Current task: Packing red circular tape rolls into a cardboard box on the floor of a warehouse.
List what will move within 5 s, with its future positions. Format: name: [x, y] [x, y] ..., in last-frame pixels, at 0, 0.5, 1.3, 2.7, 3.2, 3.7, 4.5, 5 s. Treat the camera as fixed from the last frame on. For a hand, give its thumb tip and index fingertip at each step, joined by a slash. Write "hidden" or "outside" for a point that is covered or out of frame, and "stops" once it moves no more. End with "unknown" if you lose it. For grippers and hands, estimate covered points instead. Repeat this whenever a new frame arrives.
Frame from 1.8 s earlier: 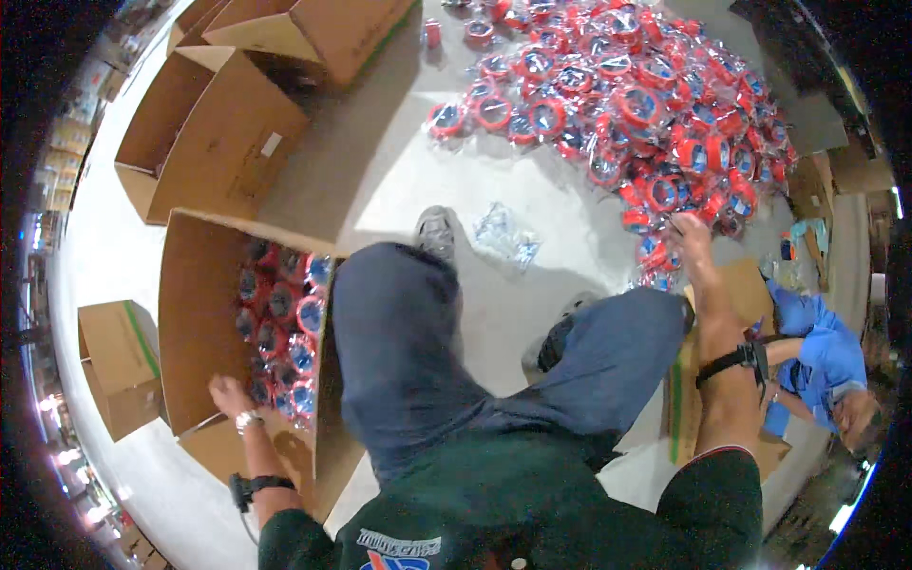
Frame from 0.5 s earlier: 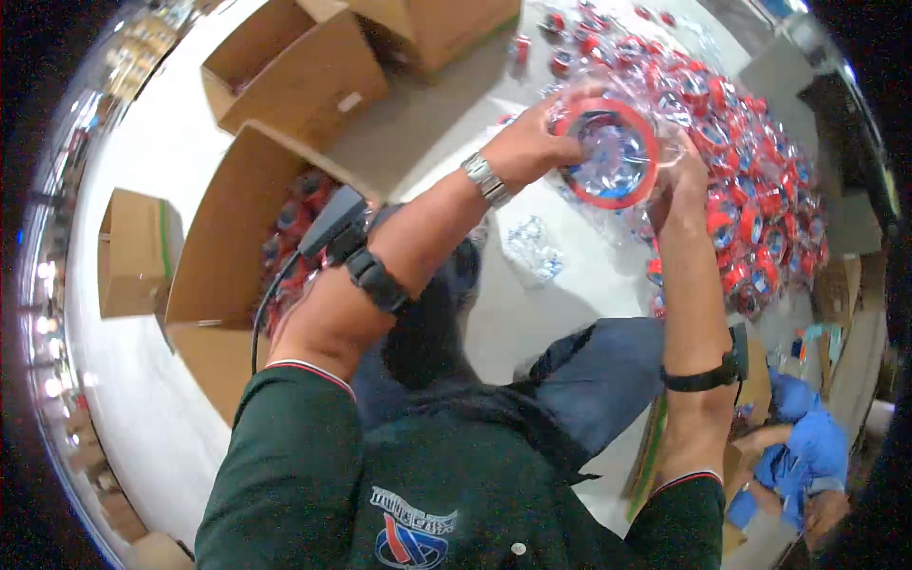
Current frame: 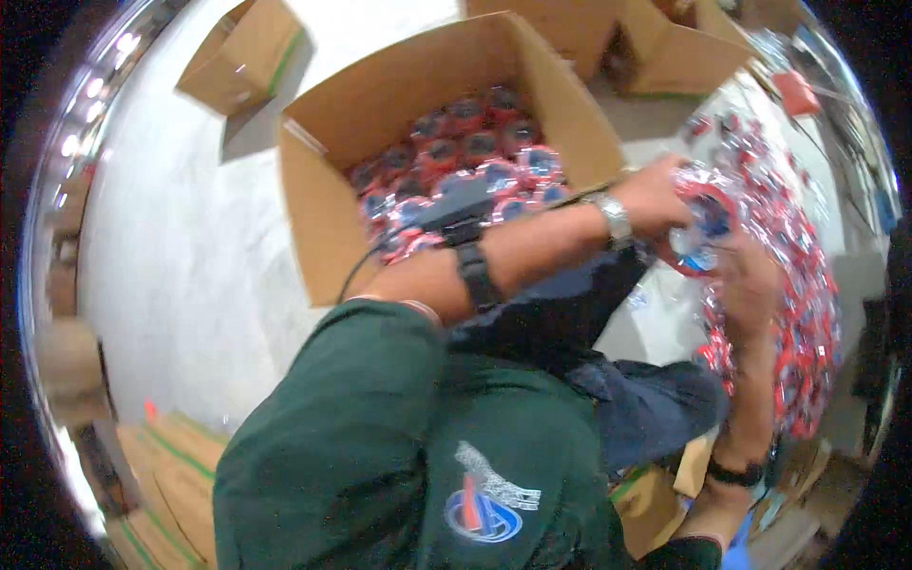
wrapped red tape rolls: [705, 217] [609, 249] [483, 163] hidden hidden hidden hidden hidden
left hand: [681, 217]/[681, 161] [588, 242]/[631, 194] [468, 168]/[485, 132] [386, 231]/[391, 224] [517, 222]/[537, 203] [464, 289]/[474, 276] [443, 268]/[449, 259] [414, 258]/[417, 249]
right hand: [736, 255]/[736, 250] [710, 280]/[707, 287] [749, 293]/[744, 283] [678, 445]/[675, 448] [613, 447]/[606, 441] [575, 450]/[576, 450] [559, 454]/[558, 455] [533, 488]/[529, 489]

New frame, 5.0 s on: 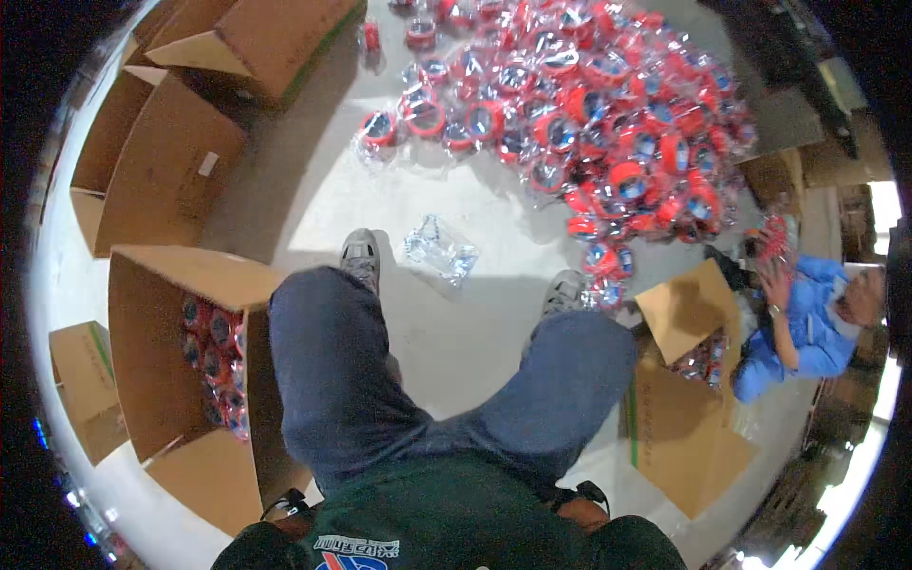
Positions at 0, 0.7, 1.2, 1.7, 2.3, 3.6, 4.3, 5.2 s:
wrapped red tape rolls: hidden hidden hidden [522, 49] [553, 89] [603, 130] [566, 99] [327, 222]
small metal pick: hidden hidden hidden [672, 170] [608, 124] [621, 109] hidden [391, 96]
left hand: [271, 481]/[268, 468] [279, 416]/[274, 402] [326, 152]/[324, 121] [517, 57]/[511, 37] [559, 79]/[536, 69] [596, 121]/[582, 107] [560, 90]/[555, 89] [278, 235]/[246, 193]
right hand: [547, 479]/[548, 478] [572, 410]/[572, 412] [654, 309]/[654, 316] [672, 173]/[671, 169] [601, 124]/[604, 123] [621, 102]/[623, 104] [600, 99]/[594, 98] [383, 94]/[383, 94]

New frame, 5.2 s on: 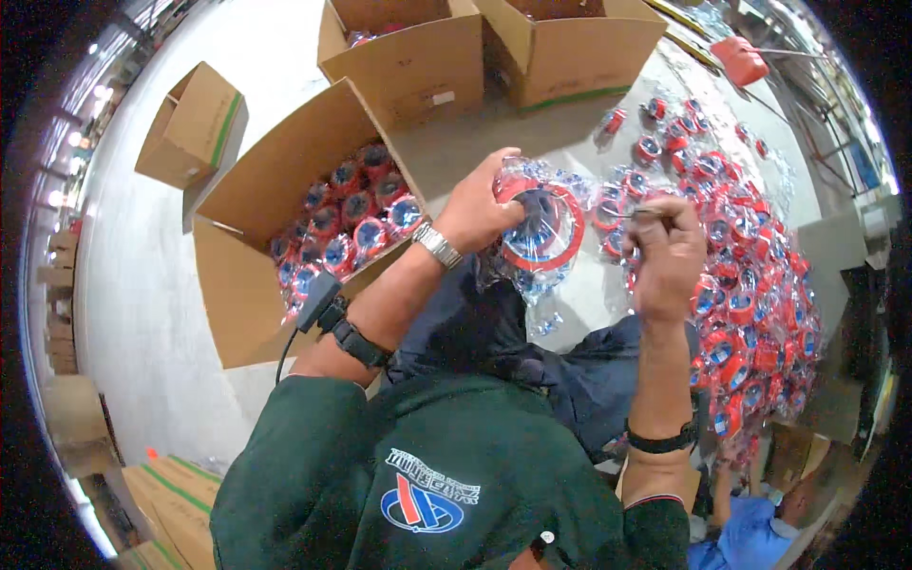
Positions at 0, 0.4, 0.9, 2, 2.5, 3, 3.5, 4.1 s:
wrapped red tape rolls: [539, 225] [553, 223] [521, 303] [301, 247] stops
wrapped red tape rolls: [605, 211] [605, 211] [605, 211] [605, 211] [605, 211] [591, 226] [582, 234] [603, 289]
small metal pick: [644, 215] [560, 238] hidden hidden [662, 236] [691, 224] stops
left hand: [517, 206]/[514, 165] [522, 217]/[518, 185] [474, 287]/[495, 219] [281, 230]/[278, 237] [608, 169]/[618, 149] [591, 230]/[591, 218] [586, 234]/[585, 221] [600, 285]/[592, 274]
right hand: [642, 211]/[642, 211] [582, 233]/[577, 228] [558, 228]/[553, 232] [695, 252]/[694, 251] [658, 237]/[658, 240] [694, 224]/[695, 225] [697, 218]/[697, 222] [701, 221]/[699, 221]

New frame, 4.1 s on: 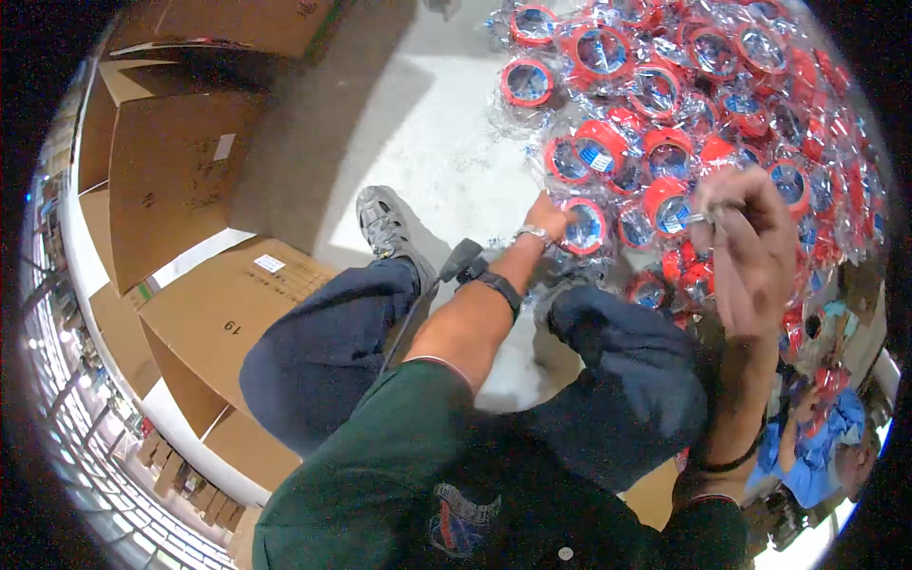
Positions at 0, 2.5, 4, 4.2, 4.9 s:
wrapped red tape rolls: [580, 225] [284, 363] hidden hidden hidden
wrapped red tape rolls: [569, 158] hidden [589, 169] [603, 176] [553, 262]
small metal pick: [705, 217] hidden [769, 249] [776, 256] [734, 248]
left hand: [575, 217]/[557, 196] [288, 353]/[277, 352] [582, 165]/[565, 151] [596, 170]/[588, 144] [545, 255]/[535, 259]
right hand: [724, 211]/[717, 202] [739, 197]/[740, 215] [784, 252]/[780, 248] [791, 255]/[786, 252] [736, 238]/[734, 234]

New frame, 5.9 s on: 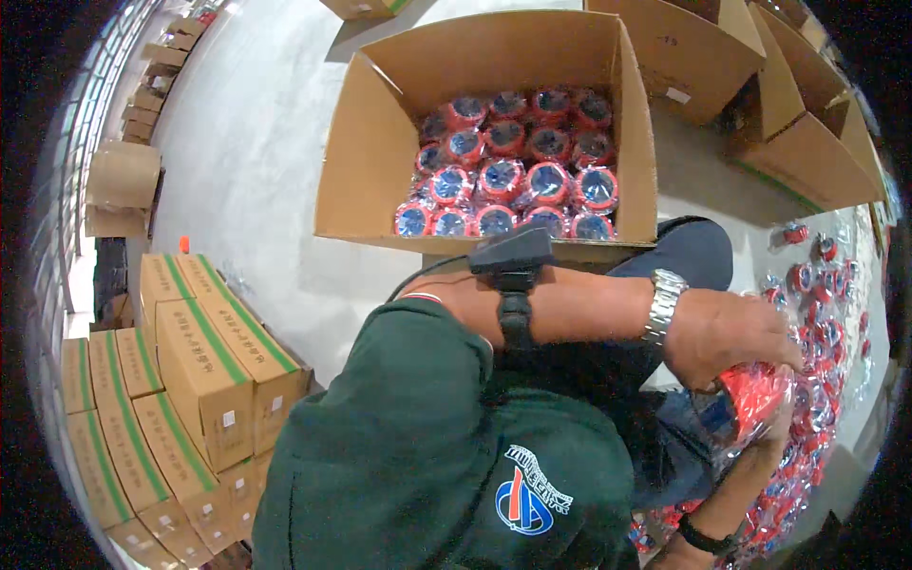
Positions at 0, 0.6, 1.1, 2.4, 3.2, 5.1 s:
wrapped red tape rolls: [744, 402] [415, 167] [425, 176] hidden hidden [429, 189]
wrapped red tape rolls: hidden hidden hidden hidden [751, 423] [709, 293]
left hand: [720, 386]/[791, 367] [416, 160]/[417, 140] [421, 173]/[422, 164] [782, 319]/[793, 309] [773, 412]/[779, 408] [690, 285]/[731, 210]
right hand: [754, 358]/[751, 353] [813, 386]/[808, 382] [811, 399]/[808, 396] [761, 445]/[758, 446] [768, 438]/[767, 420] [841, 328]/[836, 329]

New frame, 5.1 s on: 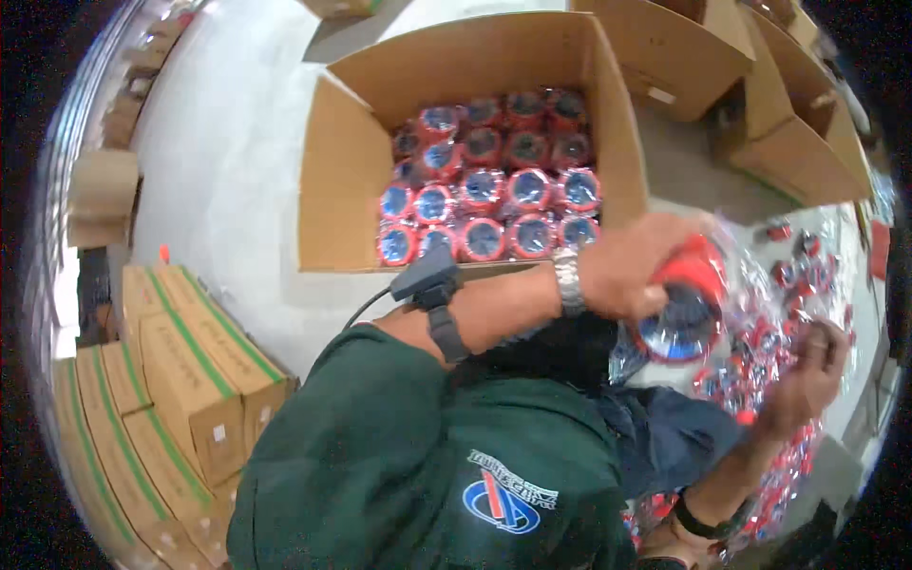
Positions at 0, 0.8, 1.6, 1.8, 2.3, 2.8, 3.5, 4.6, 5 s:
wrapped red tape rolls: [680, 302] [393, 158] [394, 168] stops
wrapped red tape rolls: hidden hidden hidden hidden [736, 367] [733, 351] [792, 347] [688, 292] [677, 291]
small metal pick: hidden hidden hidden hidden hidden hidden [768, 426] [773, 295] [739, 309]
left hand: [660, 296]/[700, 222] [383, 149]/[386, 133] [394, 161]/[389, 151] [415, 129]/[416, 116] [774, 276]/[784, 269] [717, 350]/[734, 341] [784, 321]/[786, 321] [674, 278]/[690, 239] [654, 277]/[675, 214]
right hand: [815, 327]/[810, 328] [799, 383]/[802, 375] [788, 362]/[785, 359] [787, 404]/[782, 402] [734, 416]/[734, 419] [730, 386]/[730, 384] [766, 425]/[766, 422] [781, 303]/[779, 298] [732, 332]/[737, 318]

